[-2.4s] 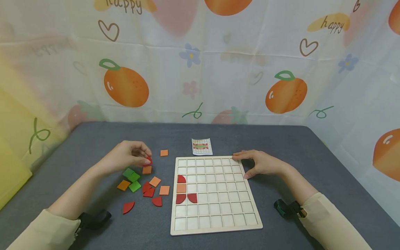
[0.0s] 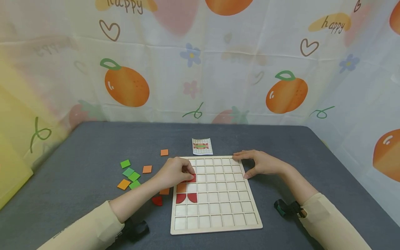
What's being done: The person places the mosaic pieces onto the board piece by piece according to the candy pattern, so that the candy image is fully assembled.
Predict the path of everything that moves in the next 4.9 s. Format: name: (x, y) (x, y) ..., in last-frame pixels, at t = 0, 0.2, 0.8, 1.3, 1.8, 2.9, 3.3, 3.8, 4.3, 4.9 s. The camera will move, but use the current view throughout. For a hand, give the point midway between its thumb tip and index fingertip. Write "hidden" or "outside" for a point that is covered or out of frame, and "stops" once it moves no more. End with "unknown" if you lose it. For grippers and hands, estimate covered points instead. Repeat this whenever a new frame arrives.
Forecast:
bright green square tile: (125, 164) (125, 164) (125, 164) (125, 164) (125, 164) (126, 163) (125, 162) (133, 157) (163, 164) (192, 186)
left hand: (190, 176) (190, 176) (188, 172) (153, 157) (125, 156) (125, 163) (126, 162) (134, 155) (161, 162) (190, 182)

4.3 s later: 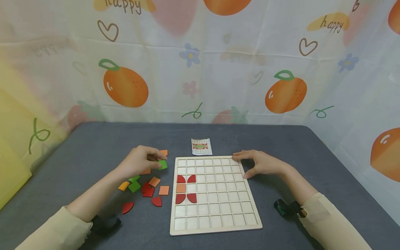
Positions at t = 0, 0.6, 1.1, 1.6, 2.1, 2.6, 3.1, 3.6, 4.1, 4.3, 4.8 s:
bright green square tile: (162, 165) (192, 186) stops
left hand: (161, 162) (189, 183) (190, 184) (190, 185) (191, 187) (172, 169) (134, 166) (127, 173) (125, 174) (124, 174) (126, 169)

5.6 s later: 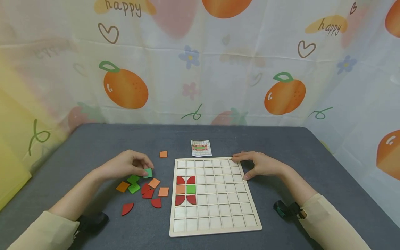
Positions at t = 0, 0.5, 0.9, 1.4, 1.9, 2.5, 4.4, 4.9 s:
teal green square tile: (148, 173) (166, 172) (183, 179) (200, 186) (201, 189) stops
left hand: (147, 172) (165, 170) (181, 177) (197, 183) (199, 187) (198, 186) (132, 177) (131, 177)

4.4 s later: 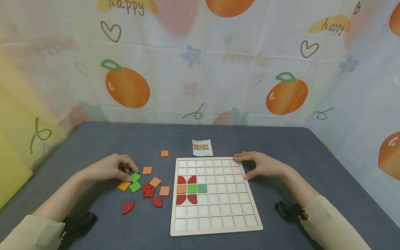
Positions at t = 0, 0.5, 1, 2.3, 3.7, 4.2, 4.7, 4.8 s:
bright green square tile: (134, 177) (134, 177) (134, 176) (165, 174) (213, 188) stops
left hand: (133, 176) (132, 176) (132, 177) (163, 173) (210, 185) (209, 186) (197, 176) (189, 174)

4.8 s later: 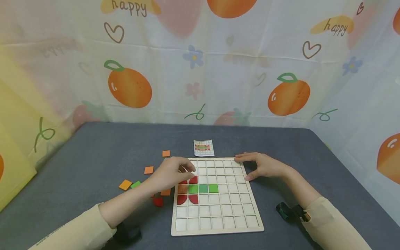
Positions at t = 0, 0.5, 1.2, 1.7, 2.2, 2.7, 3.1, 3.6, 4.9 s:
bright green square tile: (136, 185) (136, 185) (136, 185) (136, 185) (137, 185) (138, 182) (141, 180) (158, 177) (216, 189)
left hand: (190, 174) (152, 165) (135, 182) (135, 185) (135, 185) (135, 182) (139, 180) (156, 177) (214, 186)

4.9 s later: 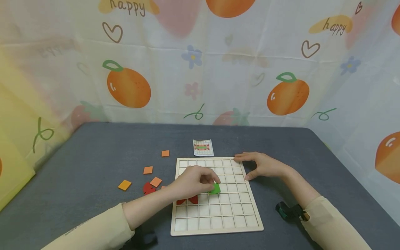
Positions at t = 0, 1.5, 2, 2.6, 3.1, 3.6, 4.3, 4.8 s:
bright green square tile: (216, 189) (224, 188) stops
left hand: (213, 185) (220, 186) (212, 180) (174, 167) (152, 160) (149, 164) (146, 170) (147, 170)

